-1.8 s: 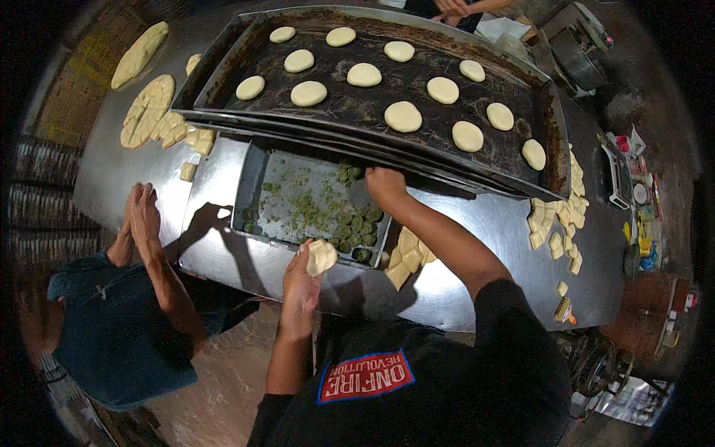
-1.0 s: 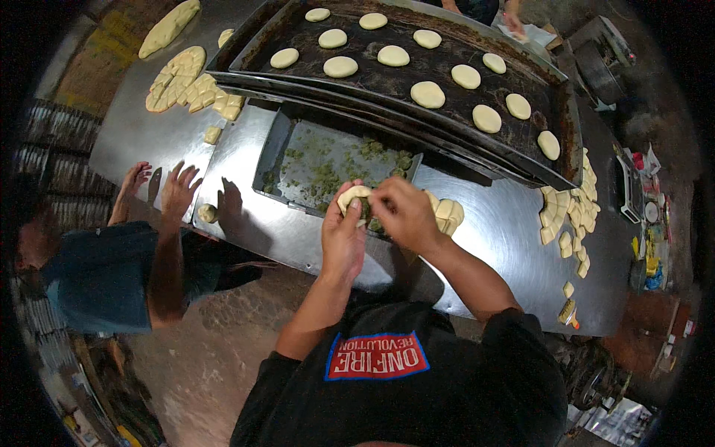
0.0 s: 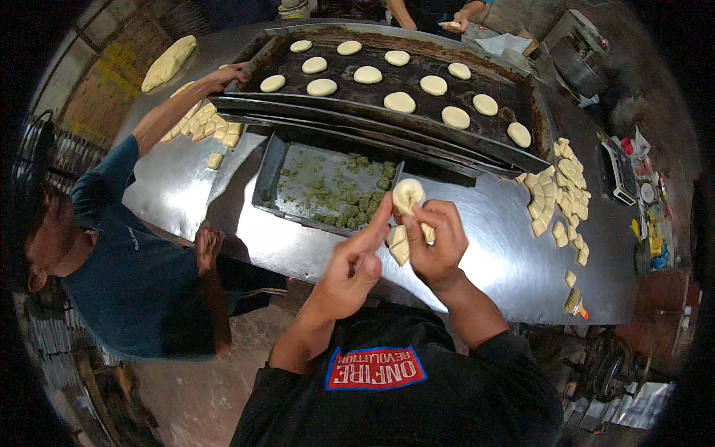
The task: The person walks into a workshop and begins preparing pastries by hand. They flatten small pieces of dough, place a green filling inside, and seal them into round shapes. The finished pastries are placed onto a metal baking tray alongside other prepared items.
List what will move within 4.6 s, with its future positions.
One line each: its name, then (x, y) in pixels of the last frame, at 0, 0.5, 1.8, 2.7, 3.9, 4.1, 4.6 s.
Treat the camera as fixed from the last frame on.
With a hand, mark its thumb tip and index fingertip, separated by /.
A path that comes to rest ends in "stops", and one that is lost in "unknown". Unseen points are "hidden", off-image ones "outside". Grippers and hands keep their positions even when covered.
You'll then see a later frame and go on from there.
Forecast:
pale dough piece: (409, 197) (413, 266) (441, 262) (433, 238) (455, 136) stops
pale dough piece: hidden hidden (396, 236) (402, 255) (327, 220) (318, 219) (327, 202)
green filling ball: hidden hidden hidden hidden hidden (361, 166) (330, 203)
left hand: (387, 248)/(376, 197) (389, 245)/(397, 245) (388, 235)/(386, 228) (394, 253)/(393, 245) (311, 212)/(325, 209) (300, 212)/(313, 209) (324, 197)/(323, 186)
right hand: (405, 220)/(416, 207) (417, 258)/(418, 235) (448, 253)/(447, 253) (442, 247)/(441, 231) (344, 203)/(346, 188) (360, 171)/(371, 169) (339, 195)/(338, 185)

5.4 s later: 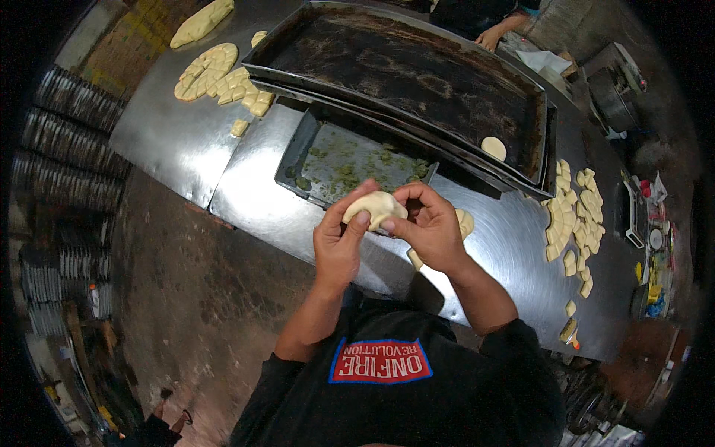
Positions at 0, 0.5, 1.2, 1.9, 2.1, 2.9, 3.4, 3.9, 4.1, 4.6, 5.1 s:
pale dough piece: (494, 149) (494, 149) (494, 149) (494, 149) (494, 149) (494, 149) (494, 149) (491, 141) (489, 135) (492, 141) (492, 141)
pale dough piece: (374, 209) (402, 227) (405, 259) (460, 270) (461, 274) (456, 280) (441, 110) (434, 111) stops
pale dough piece: hidden hidden hidden (423, 249) (422, 256) (405, 281) (394, 217) (370, 203) (377, 203) (373, 199) (342, 196)
left hand: (365, 214)/(359, 182) (389, 233)/(378, 204) (371, 200)/(401, 219) (445, 245)/(445, 255) (424, 252)/(413, 237) (411, 283)/(403, 271) (396, 227)/(384, 197) (370, 207)/(357, 188) (377, 210)/(363, 188) (351, 176)/(359, 200) (330, 190)/(347, 187)
right hand: (386, 224)/(390, 201) (416, 239)/(420, 210) (409, 290)/(421, 265) (469, 269)/(470, 265) (462, 280)/(461, 281) (460, 281)/(465, 269) (438, 126)/(439, 117) (481, 153)/(483, 135) (477, 136)/(487, 120) (370, 196)/(380, 197) (364, 223)/(350, 217)

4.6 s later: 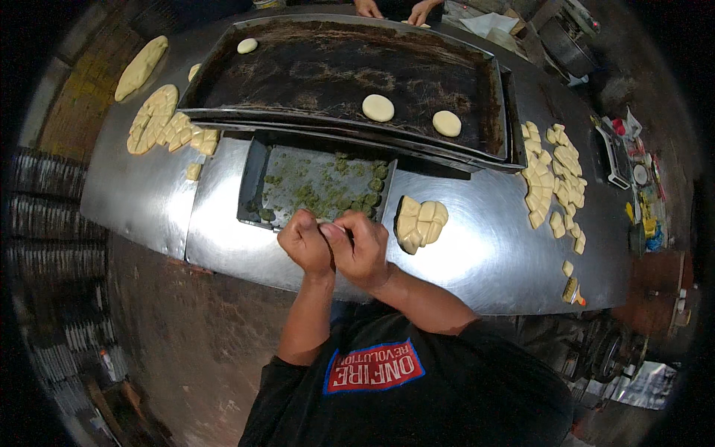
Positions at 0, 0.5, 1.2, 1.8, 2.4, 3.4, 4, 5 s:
pale dough piece: (326, 228) (303, 224) (300, 220) (303, 235) (326, 243) (342, 282) (389, 258) (446, 273)
green filling ball: hidden hidden (302, 222) (300, 237) (333, 259) hidden hidden hidden
left hand: (297, 213)/(315, 230) (290, 219)/(306, 211) (279, 217)/(301, 206) (266, 238)/(305, 219) (344, 266)/(288, 234) (291, 255)/(325, 260) (380, 226)/(407, 238) (420, 215)/(422, 208)
right hand: (321, 228)/(332, 225) (330, 246)/(314, 244) (308, 229)/(302, 214) (320, 262)/(315, 251) (340, 264)/(344, 255) (357, 306)/(362, 288) (401, 281)/(400, 269) (437, 236)/(451, 219)

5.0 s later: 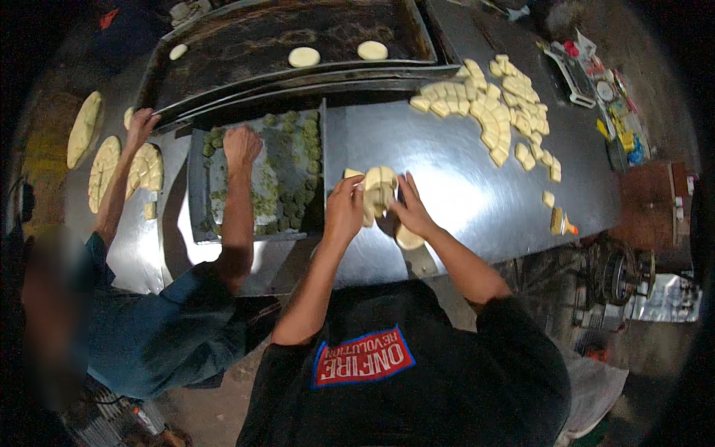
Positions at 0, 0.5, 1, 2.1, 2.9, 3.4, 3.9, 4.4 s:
pale dough piece: (409, 236) (349, 180) (216, 113) stops
pale dough piece: (354, 179) (334, 181) (311, 184) (279, 239) (265, 233) (280, 247) (257, 232) (294, 278)
green filling ball: hidden hidden hidden (280, 183) (267, 234) hidden hidden hidden
left hand: (359, 187)/(360, 178) (353, 186)/(350, 179) (302, 176)/(299, 171) (255, 239)/(266, 226) (250, 234)/(250, 217) (268, 255)/(276, 230) (280, 286)/(236, 241) (268, 291)/(273, 275)
right hand: (388, 201)/(399, 179) (362, 182)/(349, 171) (247, 93)/(245, 85) (281, 188)/(274, 172) (267, 218)/(264, 205) (296, 273)/(281, 264) (276, 258)/(262, 250) (310, 302)/(283, 280)

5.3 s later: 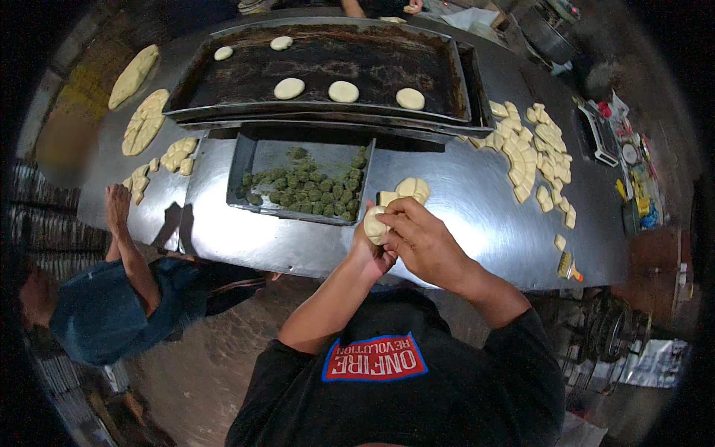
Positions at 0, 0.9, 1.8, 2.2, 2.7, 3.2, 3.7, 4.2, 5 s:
pale dough piece: (377, 225) (427, 251) (235, 83) (240, 93) stops
pale dough piece: hidden (406, 194) (339, 222) (279, 198) (306, 191) (278, 209) (283, 194) (297, 208) (345, 228)
green filling ball: hidden hidden hidden hidden hidden (291, 163) (293, 197) hidden hidden
left hand: (367, 200)/(394, 208) (399, 196)/(398, 182) (339, 224)/(337, 219) (267, 193)/(278, 198) (290, 195)/(314, 191) (260, 210)/(276, 200) (283, 194)/(283, 181) (299, 211)/(305, 189) (328, 224)/(334, 214)
right hand: (387, 239)/(386, 222) (414, 212)/(426, 191) (237, 83)/(234, 82) (284, 205)/(291, 196) (310, 194)/(306, 179) (291, 170)/(293, 157) (300, 186)/(294, 174) (321, 227)/(312, 208) (362, 243)/(355, 216)

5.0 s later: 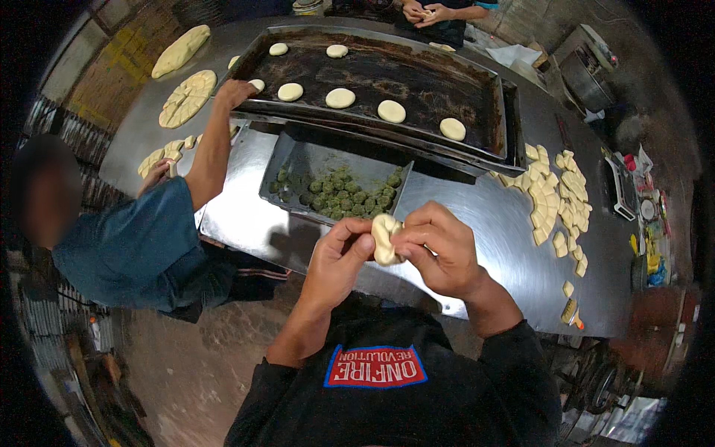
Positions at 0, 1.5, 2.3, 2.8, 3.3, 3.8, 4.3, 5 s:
pale dough piece: (387, 239) (453, 269) (440, 267) (436, 89) (427, 97) stops
pale dough piece: hidden (403, 228) (422, 256) (410, 209) (389, 215) (353, 205) (308, 226) (317, 211)
green filling ball: hidden hidden hidden hidden hidden hidden (337, 180) (323, 211)
left hand: (366, 233)/(372, 225) (400, 255)/(401, 233) (415, 257)/(415, 247) (407, 209)/(406, 194) (370, 198)/(382, 206) (321, 208)/(351, 207) (293, 219)/(306, 213) (307, 206)/(312, 194)
right hand: (396, 256)/(395, 230) (460, 234)/(463, 222) (442, 270)/(442, 257) (424, 119)/(420, 115) (391, 217)/(399, 202) (354, 229)/(354, 225) (335, 179)/(344, 174) (333, 206)/(335, 196)

